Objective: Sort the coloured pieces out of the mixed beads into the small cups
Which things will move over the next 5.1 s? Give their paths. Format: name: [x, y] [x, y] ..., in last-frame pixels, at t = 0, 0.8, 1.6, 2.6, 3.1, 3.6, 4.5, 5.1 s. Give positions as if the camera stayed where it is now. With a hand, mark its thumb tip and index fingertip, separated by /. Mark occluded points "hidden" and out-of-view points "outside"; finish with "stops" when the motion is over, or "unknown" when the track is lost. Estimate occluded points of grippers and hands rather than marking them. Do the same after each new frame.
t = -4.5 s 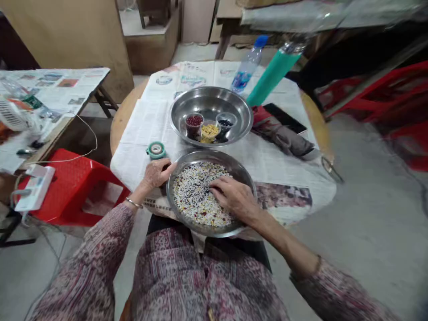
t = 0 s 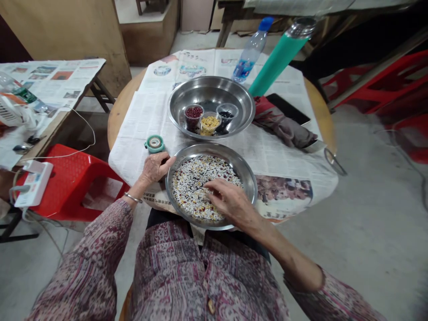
left hand: [174, 158]/[166, 167] [174, 158]/[166, 167] [175, 158]/[166, 168] [174, 158]/[166, 168] [174, 158]/[166, 168] [174, 158]/[166, 168] [172, 158]/[165, 168] [166, 168]/[163, 172]
right hand: [208, 193]/[202, 190] [209, 191]/[205, 192] [199, 194]/[197, 196] [205, 189]/[200, 190] [200, 191]/[203, 196] [196, 174]/[196, 163] [180, 190]/[179, 189] [221, 191]/[215, 187]

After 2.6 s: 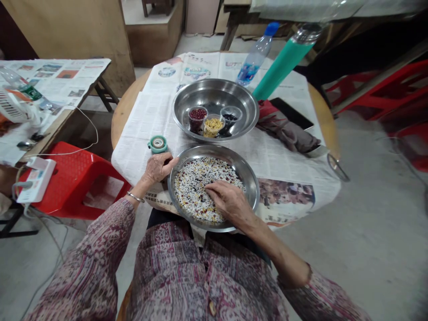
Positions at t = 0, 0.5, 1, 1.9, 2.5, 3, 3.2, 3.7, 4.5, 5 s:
left hand: [177, 158]/[169, 168] [177, 158]/[169, 168] [176, 158]/[169, 168] [175, 159]/[167, 168] [169, 168]/[165, 172] [211, 184]/[214, 179] [211, 182]/[214, 184] [204, 178]/[206, 180] [191, 113]/[194, 116] [213, 143]/[213, 144]
right hand: [208, 190]/[202, 191] [202, 192]/[204, 197] [199, 175]/[199, 164] [182, 191]/[181, 189] [224, 193]/[217, 189] [228, 196]/[224, 200] [230, 196]/[225, 199] [230, 193]/[226, 193] [236, 194]/[234, 195] [237, 193]/[235, 195]

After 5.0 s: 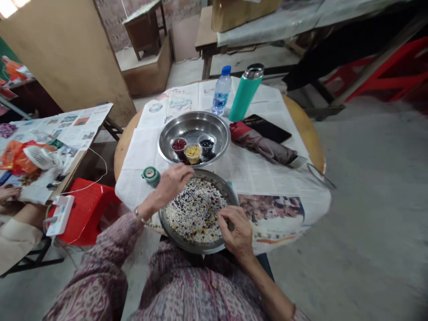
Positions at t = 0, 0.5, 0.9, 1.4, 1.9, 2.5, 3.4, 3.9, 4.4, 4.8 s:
left hand: [192, 174]/[193, 174] [197, 205]/[201, 205] [208, 208]/[212, 203] [190, 223]/[189, 224] [211, 224]/[213, 221] [213, 240]/[215, 239] [204, 217]/[206, 216] [188, 236]/[186, 217] [204, 209]/[209, 205] [198, 240]/[203, 242]
right hand: [220, 216]/[218, 218] [220, 216]/[218, 219] [221, 216]/[218, 219] [221, 216]/[218, 219] [221, 216]/[218, 221] [229, 216]/[218, 212] [232, 216]/[224, 204] stops

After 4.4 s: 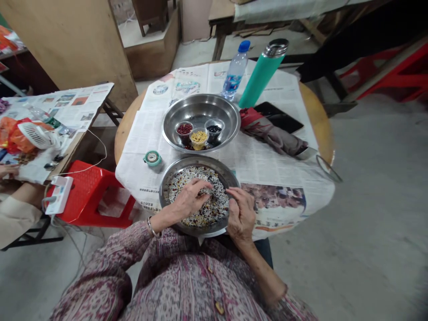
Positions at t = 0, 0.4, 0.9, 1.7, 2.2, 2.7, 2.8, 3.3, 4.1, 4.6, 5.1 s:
left hand: [205, 194]/[211, 190] [197, 223]/[202, 225] [211, 198]/[216, 195] [193, 196]/[193, 190] [184, 188]/[191, 187] [198, 185]/[205, 184] [198, 184]/[205, 185] [199, 186]/[202, 186] [199, 179]/[203, 183] [199, 183]/[201, 184] [200, 182]/[197, 184]

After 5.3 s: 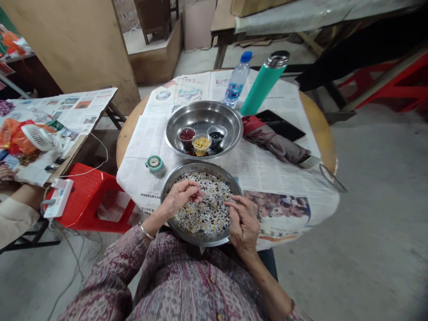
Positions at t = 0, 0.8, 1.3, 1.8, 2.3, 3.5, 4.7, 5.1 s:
pile of mixed beads: [202, 202] [202, 202] [202, 202] [202, 202] [202, 202] [202, 205] [205, 210] [203, 207]
small red bead: [200, 190] [189, 134] [186, 125] hidden hidden hidden hidden hidden
left hand: [202, 187]/[199, 188] [189, 135]/[191, 136] [186, 126]/[190, 127] [198, 139]/[201, 140] [198, 160]/[198, 156] [198, 200]/[204, 202] [190, 189]/[203, 186] [202, 220]/[198, 206]

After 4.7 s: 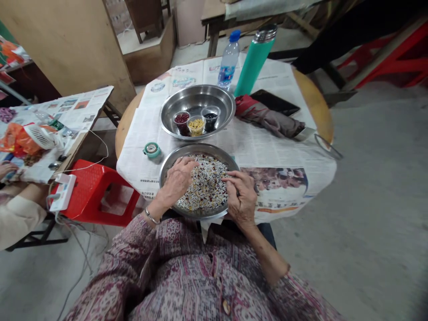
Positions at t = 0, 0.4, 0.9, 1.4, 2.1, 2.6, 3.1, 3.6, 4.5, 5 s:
left hand: [187, 170]/[199, 166] [200, 198]/[196, 186] [201, 191]/[207, 193] [183, 174]/[187, 166] [200, 174]/[201, 167] [198, 177]/[203, 178] [214, 178]/[218, 165] [197, 177]/[207, 176] [200, 186]/[201, 187] [195, 185]/[195, 187]

